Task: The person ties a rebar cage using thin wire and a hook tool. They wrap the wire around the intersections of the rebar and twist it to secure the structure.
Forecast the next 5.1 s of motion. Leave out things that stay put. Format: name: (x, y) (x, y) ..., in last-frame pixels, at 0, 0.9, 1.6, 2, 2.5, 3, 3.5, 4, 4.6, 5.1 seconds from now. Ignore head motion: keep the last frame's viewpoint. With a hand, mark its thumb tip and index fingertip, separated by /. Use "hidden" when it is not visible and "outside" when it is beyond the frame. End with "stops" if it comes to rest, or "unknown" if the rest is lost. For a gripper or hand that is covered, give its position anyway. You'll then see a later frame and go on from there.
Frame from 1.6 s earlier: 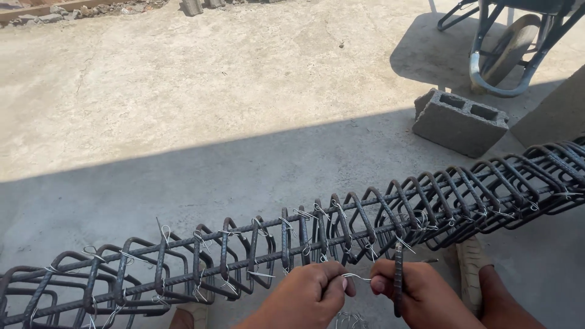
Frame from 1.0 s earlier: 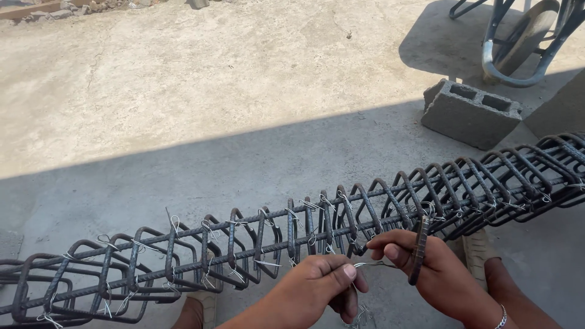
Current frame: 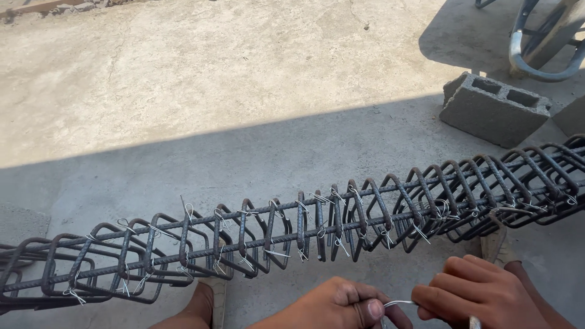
rebar tying hook with loop handle: (483, 297) (505, 290) (417, 304) (392, 315) (488, 257) (432, 271) (399, 270) (410, 254) (412, 252) (415, 257)
folded piece of thin tie wire: (395, 302) (391, 261) (373, 279) (378, 270) (385, 258) (371, 251) (356, 245) (368, 245) (379, 240) (380, 244)
left hand: (383, 300)/(398, 326) (355, 259)/(377, 263) (365, 283)/(369, 292) (347, 315)/(351, 316) (350, 257)/(354, 265) (363, 242)/(364, 241) (345, 213)/(370, 204) (367, 270)/(368, 257) (366, 267)/(359, 277) (370, 280)/(365, 291)
right hand: (421, 311)/(416, 300) (455, 256)/(445, 237) (397, 299)/(382, 272) outside/(369, 307) (465, 234)/(439, 232) (409, 257)/(387, 271) (387, 264)/(372, 246) (387, 244)/(377, 238) (382, 245)/(373, 238) (382, 257)/(377, 232)

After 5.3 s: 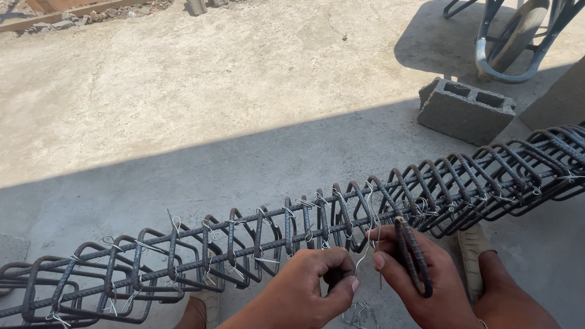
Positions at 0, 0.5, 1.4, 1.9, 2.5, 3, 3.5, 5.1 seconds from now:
rebar tying hook with loop handle: (410, 257) (420, 267) (417, 281) (429, 298) (441, 300) (493, 274) (509, 282) (502, 270)
folded piece of thin tie wire: (367, 249) (376, 264) (369, 257) (383, 270) (405, 262) (424, 280) (433, 287) (451, 279)
left hand: (353, 285)/(345, 294) (370, 294)/(369, 312) (369, 278)/(382, 266) (375, 292)/(376, 312) (397, 297)/(393, 315) (397, 319)/outside (408, 328)/outside unknown
right hand: (379, 262)/(375, 239) (381, 270)/(375, 259) (376, 294)/(400, 265) (395, 310)/(382, 284) (399, 300)/(395, 267) (476, 261)/(461, 226) (479, 268)/(478, 251) (493, 259)/(468, 240)

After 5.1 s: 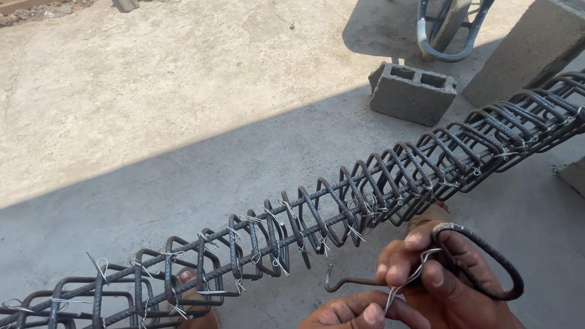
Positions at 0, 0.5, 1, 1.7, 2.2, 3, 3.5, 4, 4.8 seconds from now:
rebar tying hook with loop handle: (443, 272) (447, 263) (425, 267) (412, 245) (410, 250) (418, 259) (433, 255) (430, 276) (444, 273)
folded piece of thin tie wire: (397, 288) (403, 288) (390, 295) (374, 277) (371, 268) (381, 276) (402, 294) (387, 289) (393, 279)
right hand: (435, 262)/(411, 243) (439, 255)/(423, 245) (415, 265)/(414, 234) (386, 254)/(371, 235) (386, 246)/(386, 230) (403, 244)/(382, 244) (414, 253)/(392, 266) (384, 295)/(375, 265) (395, 277)/(404, 235)

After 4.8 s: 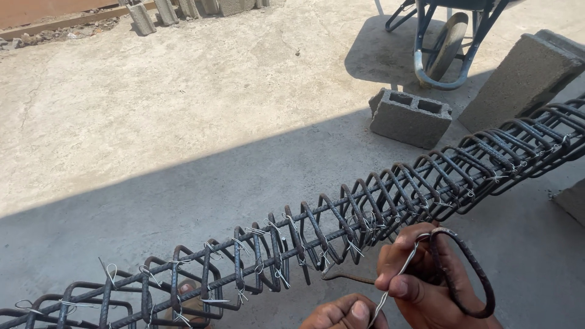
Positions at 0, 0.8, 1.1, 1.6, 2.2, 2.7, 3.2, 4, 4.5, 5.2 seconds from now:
rebar tying hook with loop handle: (439, 278) (443, 276) (450, 274) (447, 277) (434, 265) (427, 264) (418, 271) (425, 282) (420, 299) (397, 285)
folded piece of thin tie wire: (391, 287) (394, 290) (379, 279) (371, 265) (357, 244) (371, 273) (372, 277) (372, 281) (375, 289) (319, 238)
left hand: (359, 296)/(380, 323) (374, 309)/outside (355, 294)/(360, 299) (340, 265)/(343, 268) (321, 251)/(319, 253) (345, 302)/(347, 300) (357, 302)/(358, 306) (353, 306)/(362, 297) (358, 316)/(366, 324) (308, 255)/(304, 254)
right hand: (393, 282)/(401, 242) (410, 274)/(410, 260) (413, 267)/(406, 256) (409, 265)/(402, 261) (402, 250)/(392, 248) (392, 256)/(388, 241) (382, 269)/(377, 256) (380, 271)/(389, 254) (369, 286)/(391, 273) (366, 283)/(365, 233)

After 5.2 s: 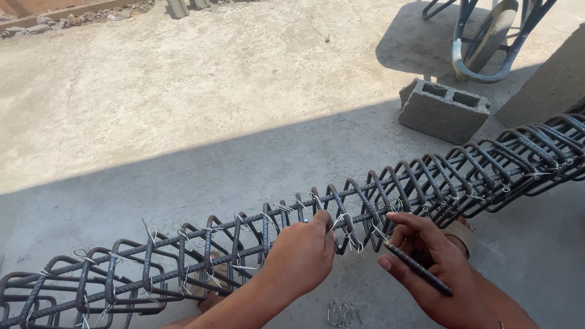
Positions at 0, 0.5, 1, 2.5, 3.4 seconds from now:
rebar tying hook with loop handle: (417, 268) (419, 245) (422, 248) (426, 257) (394, 234)
folded piece of thin tie wire: (340, 219) (329, 170) (336, 183) (332, 196) (335, 189)
left hand: (329, 234)/(325, 234) (316, 174)/(317, 165) (324, 191)/(319, 190) (327, 202)/(329, 203) (326, 203)/(330, 204)
right hand: (386, 264)/(387, 217) (387, 240)/(386, 213) (387, 245)/(397, 223) (407, 236)/(420, 219) (411, 217)/(411, 229)

